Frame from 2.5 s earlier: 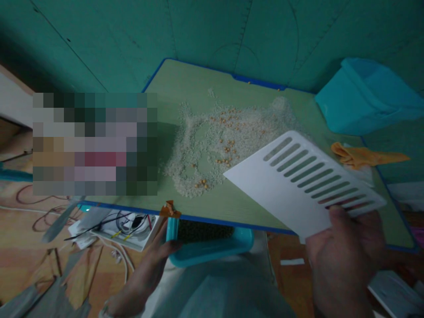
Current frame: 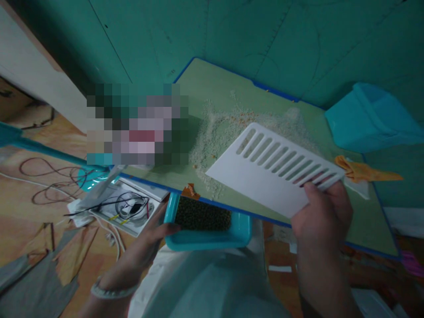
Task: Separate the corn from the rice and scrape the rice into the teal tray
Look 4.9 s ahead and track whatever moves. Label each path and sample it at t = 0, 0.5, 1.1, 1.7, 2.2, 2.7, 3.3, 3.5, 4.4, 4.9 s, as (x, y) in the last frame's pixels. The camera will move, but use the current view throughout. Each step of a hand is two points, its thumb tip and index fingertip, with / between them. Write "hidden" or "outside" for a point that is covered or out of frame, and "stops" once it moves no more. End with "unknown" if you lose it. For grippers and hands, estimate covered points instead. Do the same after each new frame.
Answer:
white slotted plastic scraper: (272, 170) (248, 160) (270, 170) (276, 174) (276, 180) (274, 178) (272, 187) (273, 189) (287, 185) (317, 165)
teal tray of green beans and corn: (207, 222) (191, 219) (193, 220) (207, 225) (208, 224) (209, 223) (210, 224) stops
left hand: (179, 225)/(185, 198) (163, 223)/(171, 202) (165, 223)/(174, 202) (179, 228)/(186, 200) (180, 227)/(188, 203) (180, 228)/(188, 200) (180, 227)/(187, 197) (181, 227)/(187, 198) (183, 224)/(190, 197) (186, 220)/(190, 194)
right hand: (298, 181)/(305, 177) (273, 167)/(276, 167) (297, 182)/(301, 176) (304, 180)/(309, 177) (305, 186)/(306, 180) (302, 186)/(305, 183) (301, 192)/(303, 190) (302, 194)/(304, 192) (308, 197)/(311, 200) (338, 180)/(347, 177)

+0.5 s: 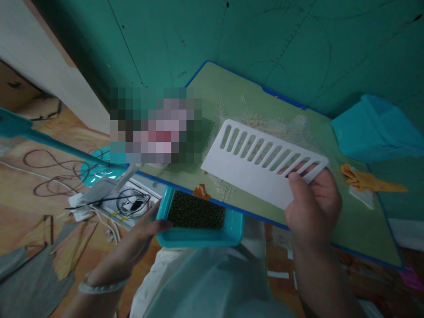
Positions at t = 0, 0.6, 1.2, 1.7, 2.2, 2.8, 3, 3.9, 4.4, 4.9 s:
white slotted plastic scraper: (262, 163) (281, 174) (286, 178) (286, 184) (284, 183) (282, 191) (283, 193) (296, 190) (327, 172) (294, 152)
teal tray of green beans and corn: (200, 218) (202, 219) (215, 225) (216, 224) (217, 224) (217, 224) (217, 224) (218, 227) stops
left hand: (173, 220)/(180, 200) (175, 221)/(183, 200) (188, 226)/(195, 199) (190, 225)/(196, 202) (190, 226)/(197, 200) (190, 225)/(195, 197) (190, 225)/(195, 198) (192, 223)/(198, 197) (195, 219)/(198, 193) (192, 221)/(197, 195)
right hand: (288, 171)/(290, 171) (310, 187)/(313, 182) (315, 185)/(320, 183) (315, 191)/(317, 186) (313, 191)/(315, 188) (311, 197)/(313, 196) (312, 199)/(315, 197) (317, 203)/(320, 206) (349, 187)/(357, 185) (326, 155)/(327, 151)

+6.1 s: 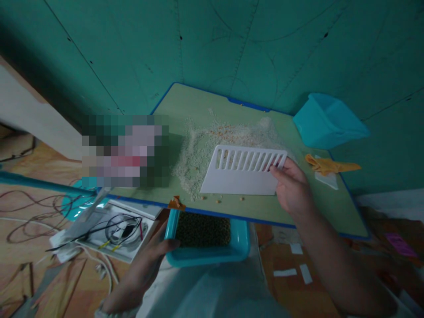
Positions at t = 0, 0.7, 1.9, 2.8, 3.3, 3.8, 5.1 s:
white slotted plastic scraper: (244, 171) (240, 183) (296, 189) (253, 156) (252, 167) (250, 179) (264, 192)
teal tray of green beans and corn: (207, 238) (217, 238) (224, 237) (213, 237) stops
left hand: (177, 238)/(182, 212) (186, 240)/(194, 217) (195, 237)/(202, 211) (183, 240)/(189, 215) (180, 238)/(189, 219) (182, 238)/(188, 217) (185, 238)/(191, 218)
right hand: (268, 165)/(268, 160) (264, 173)/(264, 170) (318, 190)/(319, 183) (276, 155)/(278, 152) (273, 163)/(276, 161) (273, 175)/(274, 171) (287, 189)/(286, 183)

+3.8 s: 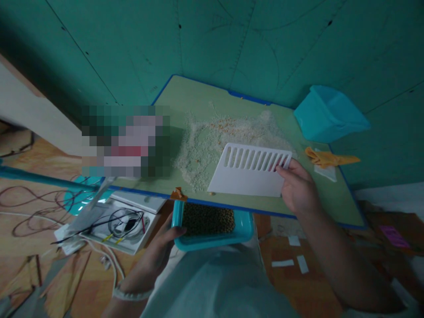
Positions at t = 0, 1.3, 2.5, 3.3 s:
white slotted plastic scraper: (250, 170) (264, 183) (227, 191) (285, 167)
teal tray of green beans and corn: (212, 225) (214, 225) (200, 226) (212, 226)
right hand: (273, 166)/(274, 163) (286, 180)/(285, 175) (235, 205)/(236, 204) (292, 172)/(292, 178)

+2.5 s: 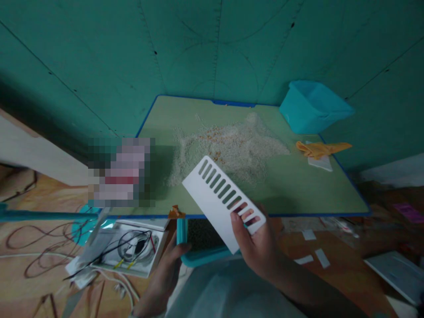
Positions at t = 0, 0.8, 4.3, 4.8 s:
white slotted plastic scraper: (222, 202) (276, 168) (219, 153) (218, 173)
teal tray of green beans and corn: (204, 240) (217, 238) hidden (215, 237)
pile of rice mixed with corn: (227, 149) (227, 149) (219, 168) (224, 151)
right hand: (232, 216)/(232, 214) (283, 173)/(285, 178) (236, 157)/(238, 152) (237, 174)/(238, 170)

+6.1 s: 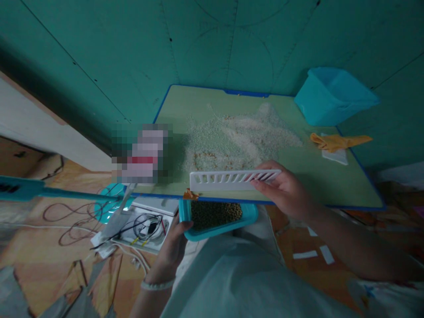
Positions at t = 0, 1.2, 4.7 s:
white slotted plastic scraper: (232, 181) (254, 164) (254, 184)
right hand: (248, 181)/(251, 180) (267, 168)/(276, 164) (269, 188)/(269, 186)

